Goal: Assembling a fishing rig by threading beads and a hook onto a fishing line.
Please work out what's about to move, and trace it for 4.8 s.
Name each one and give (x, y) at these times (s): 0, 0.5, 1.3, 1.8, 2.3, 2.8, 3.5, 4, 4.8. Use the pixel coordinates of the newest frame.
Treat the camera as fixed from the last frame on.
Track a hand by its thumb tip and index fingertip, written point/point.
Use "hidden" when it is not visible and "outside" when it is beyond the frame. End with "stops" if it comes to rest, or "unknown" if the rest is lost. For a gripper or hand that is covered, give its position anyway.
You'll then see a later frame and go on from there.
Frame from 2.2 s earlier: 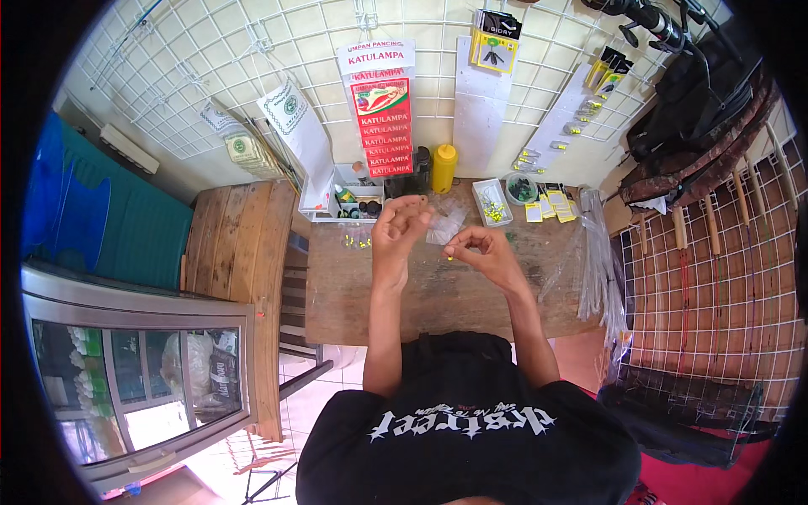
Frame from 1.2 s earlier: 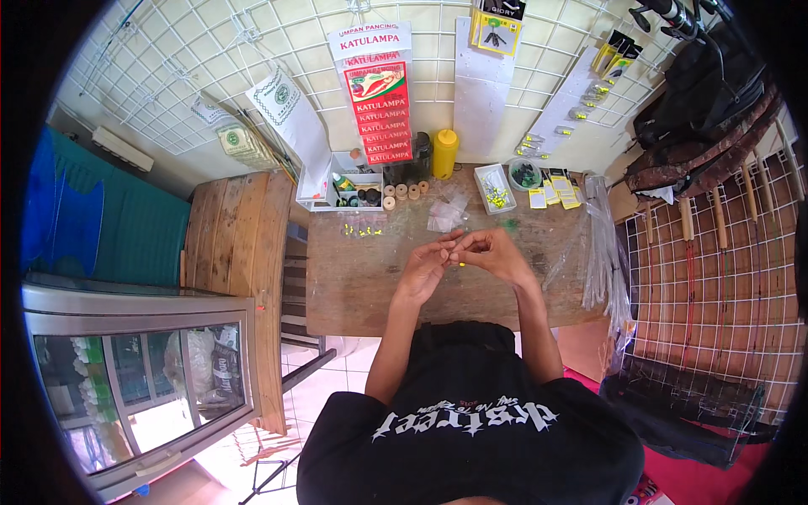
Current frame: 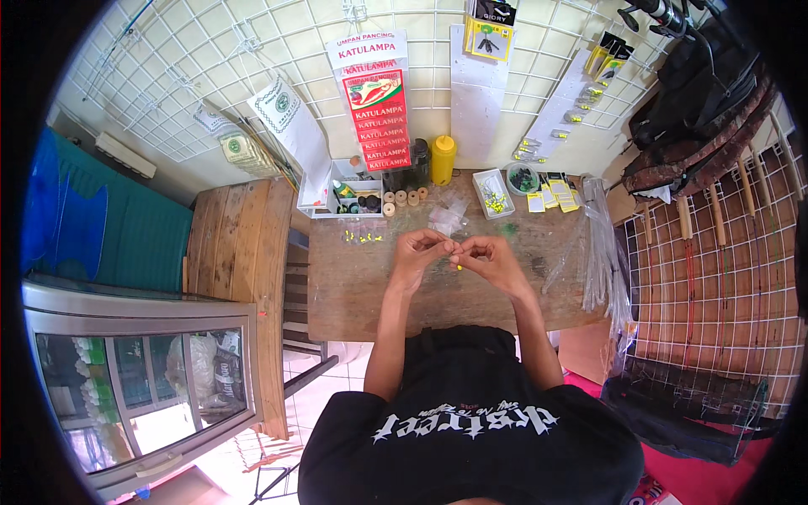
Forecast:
fishing line rig with yellow beads: (460, 266) (460, 243) (454, 250) (454, 247) (457, 259) (453, 256) (453, 258) stops
left hand: (449, 244)/(448, 242) (453, 239)/(450, 232) (422, 201)/(420, 191) (449, 252)/(450, 246) (455, 259)/(456, 256) (448, 253)/(450, 250) (440, 253)/(441, 241) (433, 251)/(446, 244) (448, 248)/(453, 248)
right hand: (455, 260)/(454, 258) (463, 241)/(458, 228) (452, 247)/(451, 243) (459, 249)/(460, 243) (462, 262)/(465, 256) (454, 256)/(456, 255) (456, 250)/(453, 250) (462, 245)/(454, 246) (458, 254)/(452, 256)

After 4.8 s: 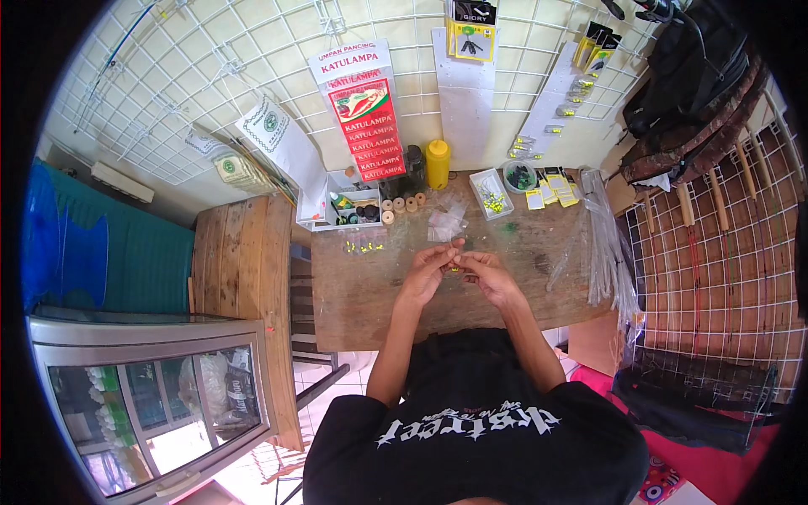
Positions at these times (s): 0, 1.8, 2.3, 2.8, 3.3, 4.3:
fishing line rig with yellow beads: (454, 269) (417, 269) (412, 275) (428, 267) (444, 253) (444, 236)
left hand: (448, 254)/(454, 253) (410, 275)/(407, 270) (407, 275)/(404, 270) (425, 257)/(423, 253) (441, 241)/(444, 238) (433, 229)/(436, 225)
right hand: (458, 259)/(453, 260) (501, 205)/(502, 204) (501, 201)/(504, 197) (504, 187)/(506, 181) (460, 207)/(462, 202) unknown

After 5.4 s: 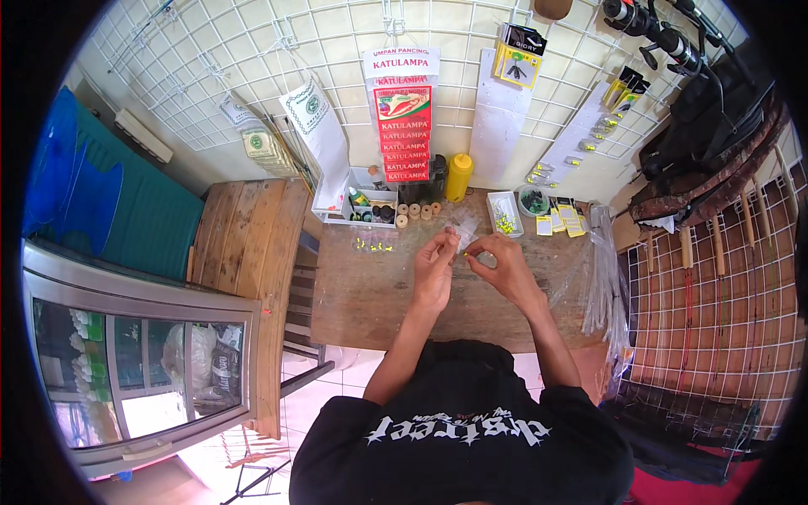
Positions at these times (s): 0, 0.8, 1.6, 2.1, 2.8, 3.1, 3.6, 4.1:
left hand: (451, 241)/(452, 236) (474, 254)/(472, 250) (473, 259)/(472, 252) (473, 261)/(472, 256) (474, 265)/(472, 257) (472, 263)/(470, 256) stops
right hand: (472, 263)/(472, 252) (482, 249)/(479, 244) (481, 246)/(478, 243) (481, 237)/(481, 234) (482, 234)/(481, 232) (484, 236)/(482, 234) (487, 235)/(486, 229) (497, 225)/(487, 214)

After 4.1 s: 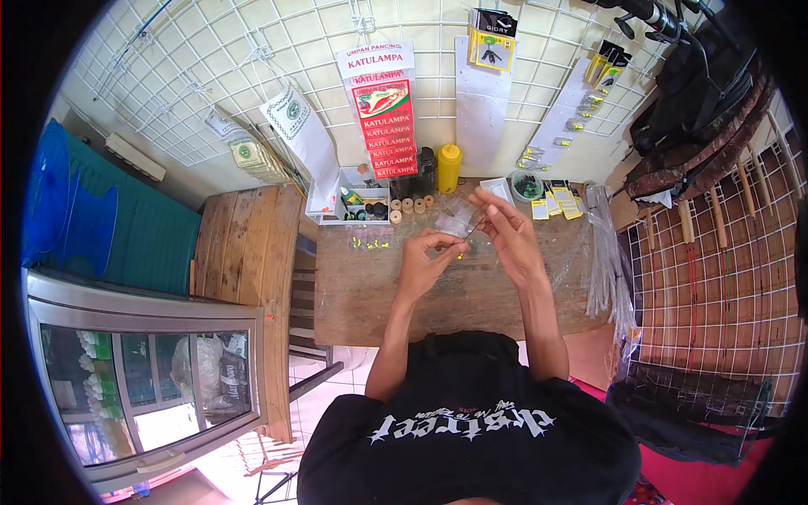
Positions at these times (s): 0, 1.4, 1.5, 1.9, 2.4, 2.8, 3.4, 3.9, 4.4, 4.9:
left hand: (464, 249)/(465, 245) (457, 264)/(452, 252) (459, 261)/(454, 243) (459, 256)/(456, 245) (459, 242)/(459, 237) (460, 235)/(462, 234) (461, 234)/(461, 229) (459, 236)/(458, 234) (472, 251)/(472, 238) (466, 240)/(465, 234)
right hand: (488, 212)/(478, 202) (477, 255)/(474, 247) (476, 255)/(472, 247) (473, 250)/(470, 243) (477, 246)/(478, 238) (473, 248)/(473, 240) (467, 246)/(464, 241) (467, 249)/(465, 248) (471, 252)/(471, 254) (476, 250)/(478, 247)

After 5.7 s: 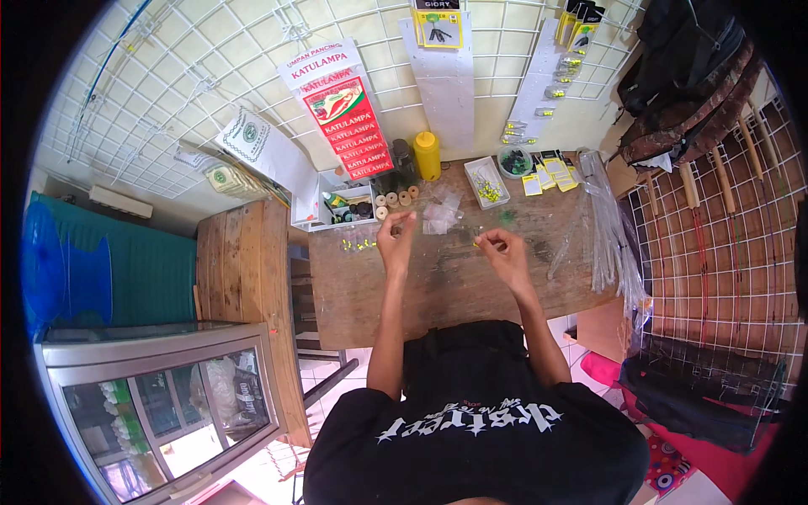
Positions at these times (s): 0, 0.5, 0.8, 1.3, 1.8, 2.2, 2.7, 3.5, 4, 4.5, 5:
left hand: (416, 218)/(412, 214) (440, 213)/(430, 209) (481, 231)/(478, 222) (481, 232)/(482, 223) (479, 239)/(482, 227) (478, 241)/(482, 229) (480, 245)/(481, 237) (473, 254)/(476, 239) (474, 256)/(476, 241) (471, 257)/(470, 246) (467, 255)/(466, 245)
right hand: (478, 241)/(479, 241) (483, 252)/(484, 257) (485, 238)/(486, 241) (483, 233)/(484, 232) (482, 237)/(485, 239) (480, 240)/(484, 241) (491, 239)/(483, 234) (483, 250)/(475, 241) (480, 258)/(476, 248) (475, 258)/(474, 253) (470, 255)/(469, 251)

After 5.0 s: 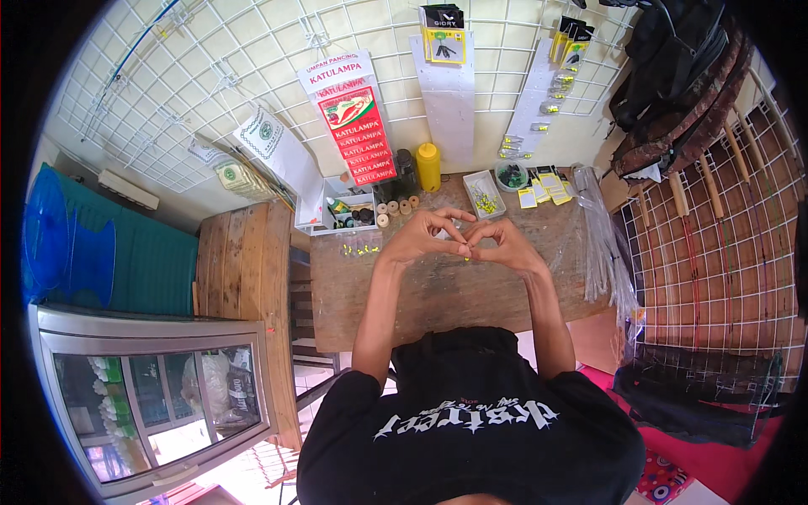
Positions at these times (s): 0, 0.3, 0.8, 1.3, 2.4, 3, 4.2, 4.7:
fishing line rig with yellow beads: (467, 259) (464, 260) (466, 261) (464, 249) (463, 247) (465, 260) (472, 251) (478, 239)
left hand: (464, 256)/(463, 247) (462, 256)/(463, 248) (464, 257)/(463, 250) (461, 248)/(460, 243) (434, 229)/(418, 220) (446, 209)/(437, 199) (454, 252)/(457, 250) (454, 253)/(452, 251)
right hand: (467, 257)/(465, 254) (465, 258)/(461, 253) (466, 255)/(464, 253) (466, 251)/(466, 248) (465, 246)/(463, 246) (466, 258)/(465, 257) (478, 256)/(477, 251) (482, 245)/(481, 239)

